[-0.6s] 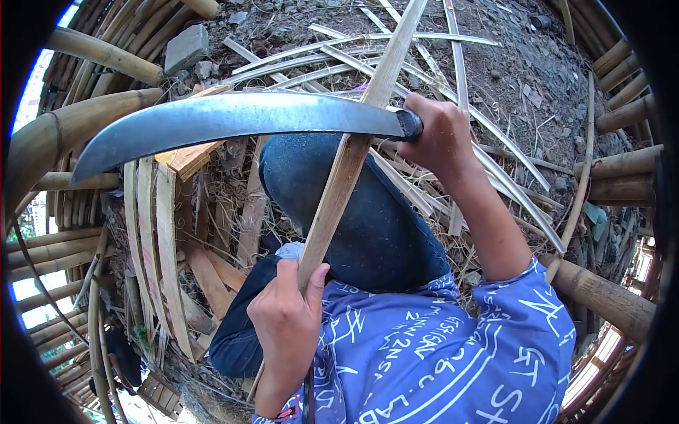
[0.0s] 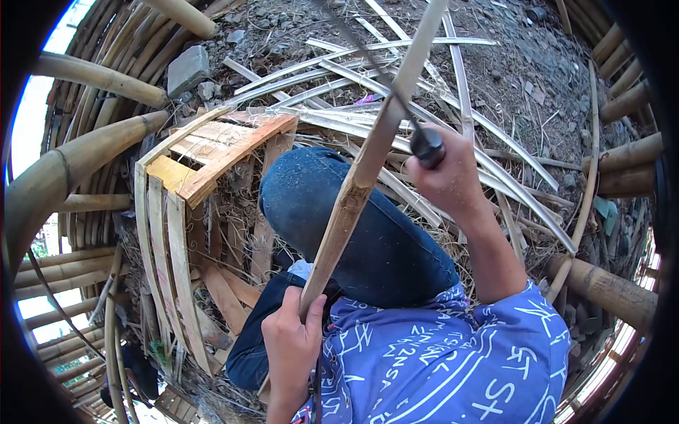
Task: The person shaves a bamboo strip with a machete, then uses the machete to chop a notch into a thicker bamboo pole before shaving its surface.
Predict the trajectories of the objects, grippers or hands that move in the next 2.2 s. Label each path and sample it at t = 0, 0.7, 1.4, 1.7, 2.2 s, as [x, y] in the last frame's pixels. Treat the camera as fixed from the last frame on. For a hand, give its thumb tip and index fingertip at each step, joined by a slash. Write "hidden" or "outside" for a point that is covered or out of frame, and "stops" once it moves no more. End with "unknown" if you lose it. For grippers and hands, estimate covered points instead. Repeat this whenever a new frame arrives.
steel machete with black handle: [369, 58] [244, 188] [254, 141] [377, 11] outside
long bamboo strip: [363, 173] [325, 216] [339, 200] [338, 198] [333, 190]
left hand: [323, 294]/[307, 304] [303, 320]/[304, 330] [316, 323]/[312, 330] [310, 329]/[306, 337] [303, 332]/[302, 347]
right hand: [416, 154]/[417, 147] [393, 198]/[395, 180] [407, 124]/[413, 112] [446, 49]/[447, 49] [453, 22]/[454, 24]

